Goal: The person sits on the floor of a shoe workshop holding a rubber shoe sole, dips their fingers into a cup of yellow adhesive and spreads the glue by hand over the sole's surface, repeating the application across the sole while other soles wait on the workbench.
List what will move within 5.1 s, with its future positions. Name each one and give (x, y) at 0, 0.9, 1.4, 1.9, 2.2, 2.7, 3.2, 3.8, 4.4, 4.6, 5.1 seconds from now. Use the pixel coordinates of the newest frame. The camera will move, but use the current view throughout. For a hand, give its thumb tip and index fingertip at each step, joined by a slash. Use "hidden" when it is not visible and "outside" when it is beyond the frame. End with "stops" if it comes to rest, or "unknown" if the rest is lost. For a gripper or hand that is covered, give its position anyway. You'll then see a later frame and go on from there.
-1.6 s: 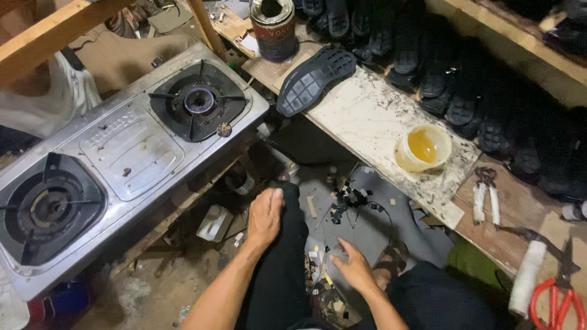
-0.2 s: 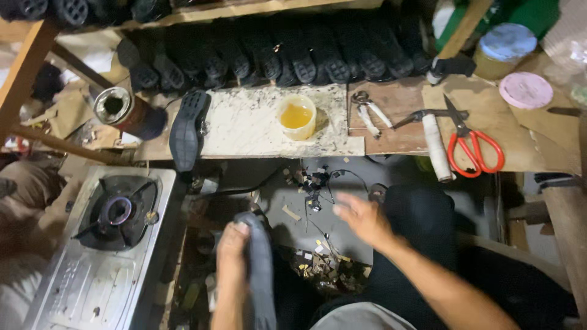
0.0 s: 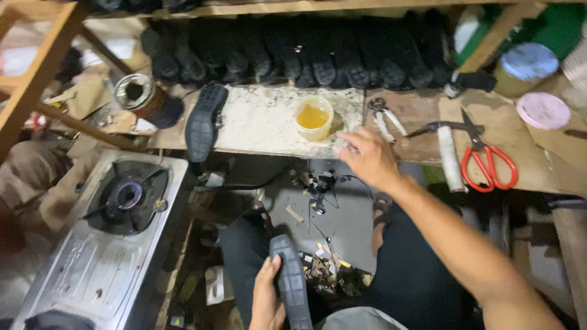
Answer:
black rubber shoe sole: (292, 284) (290, 241) (310, 246) (294, 236) (301, 236) (302, 241) (294, 241) (301, 242) (288, 230) (293, 225) (280, 210)
left hand: (278, 259)/(285, 254) (283, 234)/(286, 218) (301, 242)/(307, 222) (282, 226)/(283, 210) (307, 247)/(310, 226) (295, 236)/(304, 222) (295, 245)/(298, 231) (298, 255)/(298, 227) (286, 244)/(281, 211) (288, 240)/(279, 209) (280, 221)/(263, 204)
right hand: (336, 154)/(339, 137) (328, 171)/(321, 167) (337, 206)/(307, 207) (328, 248)/(314, 232) (325, 235)/(311, 213) (324, 230)/(305, 232) (323, 142)/(320, 118) (325, 195)/(314, 185) (327, 245)/(310, 251) (331, 232)/(310, 232) (332, 229)/(316, 232)

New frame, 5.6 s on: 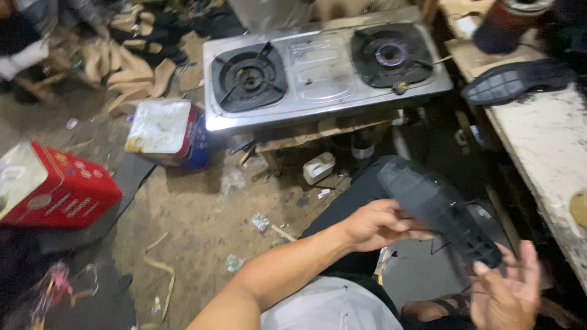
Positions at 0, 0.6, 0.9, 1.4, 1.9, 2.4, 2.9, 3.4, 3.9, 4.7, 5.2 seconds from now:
black rubber shoe sole: (440, 213) (414, 233) (408, 219) (424, 238) (423, 233) (415, 239) (418, 235) (337, 185) (419, 211) (447, 214) (401, 234)
left hand: (401, 226)/(426, 206) (408, 246)/(421, 227) (400, 232)/(416, 216) (414, 239)/(438, 223) (416, 240)/(438, 222) (402, 250)/(429, 231) (403, 242)/(430, 225) (334, 208)/(348, 179) (404, 230)/(431, 202) (428, 263)/(452, 228) (394, 212)/(435, 225)
right hand: (482, 267)/(522, 246) (522, 212)/(549, 199) (540, 213)/(572, 208) (454, 252)/(453, 225) (448, 263)/(442, 242) (442, 256)/(447, 233) (453, 265)/(444, 248) (450, 270)/(451, 250) (438, 263)/(424, 246) (466, 275)/(509, 246) (513, 236)/(538, 218)

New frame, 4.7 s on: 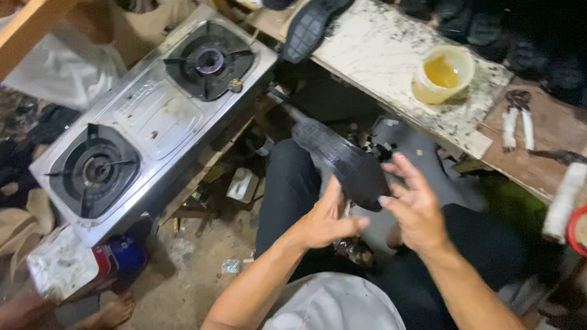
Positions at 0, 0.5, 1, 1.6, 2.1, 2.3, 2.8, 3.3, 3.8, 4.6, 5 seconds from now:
black rubber shoe sole: (342, 163) (319, 207) (315, 203) (333, 201) (340, 181) (341, 174) (339, 183) (327, 167) (331, 194) (324, 168) (361, 180)
left hand: (353, 215)/(352, 172) (297, 197)/(342, 177) (277, 187)/(327, 162) (288, 168)/(350, 158) (301, 146)/(356, 139) (303, 141)/(357, 130) (293, 150)/(352, 141) (289, 134)/(344, 120) (296, 153)/(353, 145) (286, 140)/(306, 117) (295, 145)/(290, 123)
right hand: (388, 200)/(400, 155) (402, 141)/(409, 115) (421, 108)/(428, 100) (355, 191)/(350, 167) (338, 209)/(336, 184) (326, 227)/(324, 197) (359, 186)/(360, 160) (316, 241)/(315, 213) (363, 176)/(368, 151) (317, 220)/(339, 178) (372, 209)/(387, 179)

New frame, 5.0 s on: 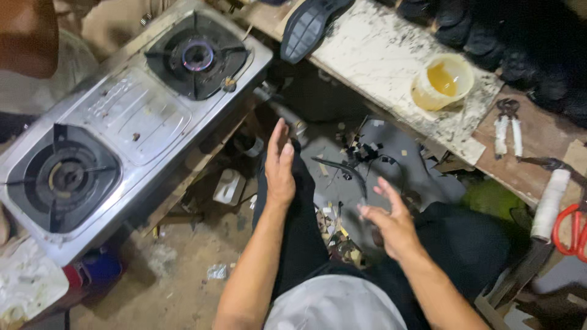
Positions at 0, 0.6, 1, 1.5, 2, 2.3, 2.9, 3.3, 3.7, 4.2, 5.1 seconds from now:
black rubber shoe sole: (353, 182) (366, 178) (369, 128) hidden hidden hidden hidden hidden hidden hidden hidden
black rubber shoe sole: (313, 22) (313, 22) (313, 22) (313, 22) (313, 22) (313, 22) (313, 22) (340, 22) (372, 22) (324, 162) (335, 186)
left hand: (290, 148)/(283, 124) (297, 153)/(287, 133) (286, 170)/(280, 154) (278, 203)/(278, 192) (277, 199)/(279, 190) (275, 177)/(276, 168) (278, 159)/(276, 147) (295, 154)/(295, 145) (292, 155)/(289, 140) (325, 167)/(326, 143) (327, 171)/(338, 161)
right hand: (365, 211)/(378, 181) (376, 193)/(384, 176) (361, 118)/(373, 108) (366, 94)/(377, 82) (329, 113)/(326, 97) (313, 131)/(306, 119) (305, 48)/(297, 27) (346, 74)/(342, 38) (372, 29)/outside (369, 142)/(366, 115) (374, 189)/(371, 169)

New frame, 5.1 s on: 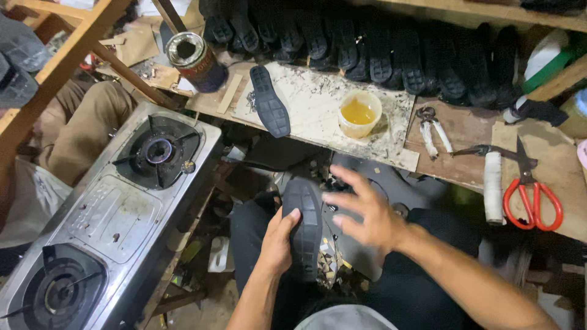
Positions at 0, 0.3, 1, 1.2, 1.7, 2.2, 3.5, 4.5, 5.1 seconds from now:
black rubber shoe sole: (304, 227) (318, 237) (314, 233) (319, 239) (329, 239) (304, 230) (315, 228) (297, 206) (309, 232)
left hand: (297, 214)/(306, 202) (311, 224)/(323, 216) (306, 219)/(318, 211) (313, 230)/(322, 215) (324, 244)/(334, 231) (283, 211)/(297, 199) (314, 249)/(320, 214) (301, 213)/(295, 188) (240, 238)/(271, 221)
right hand: (341, 219)/(330, 201) (353, 213)/(330, 201) (352, 224)/(322, 217) (354, 214)/(325, 207) (358, 216)/(326, 204) (341, 250)/(325, 232) (344, 226)/(326, 213) (343, 241)/(321, 241) (356, 205)/(353, 163)

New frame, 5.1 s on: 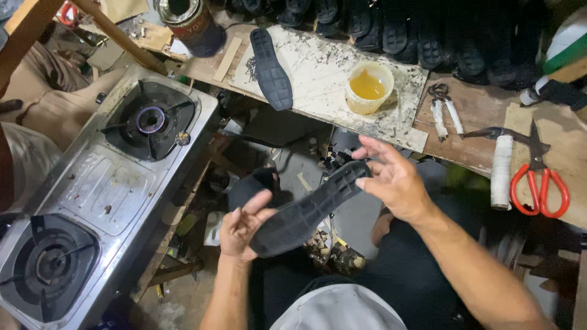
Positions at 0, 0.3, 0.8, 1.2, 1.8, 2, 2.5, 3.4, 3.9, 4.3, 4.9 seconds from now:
black rubber shoe sole: (310, 211) (319, 212) (299, 202) (314, 203) (323, 210) (318, 205) (317, 201) (317, 204) (317, 186) (308, 186) (305, 214)
left hand: (238, 214)/(269, 198) (315, 235)/(321, 206) (304, 223)/(305, 191) (311, 219)/(318, 185) (320, 227)/(331, 191) (317, 220)/(322, 182) (315, 223)/(320, 188) (311, 217)/(316, 182) (316, 208)/(319, 173) (306, 197)/(305, 168) (280, 215)/(306, 202)
right hand: (359, 184)/(358, 141) (331, 176)/(321, 144) (365, 114)/(370, 91) (351, 178)/(338, 162) (355, 179)/(329, 165) (349, 204)/(329, 203) (341, 205)/(327, 189) (345, 205)/(324, 199) (346, 197)/(324, 188) (351, 222)/(334, 221) (356, 202)/(347, 153)

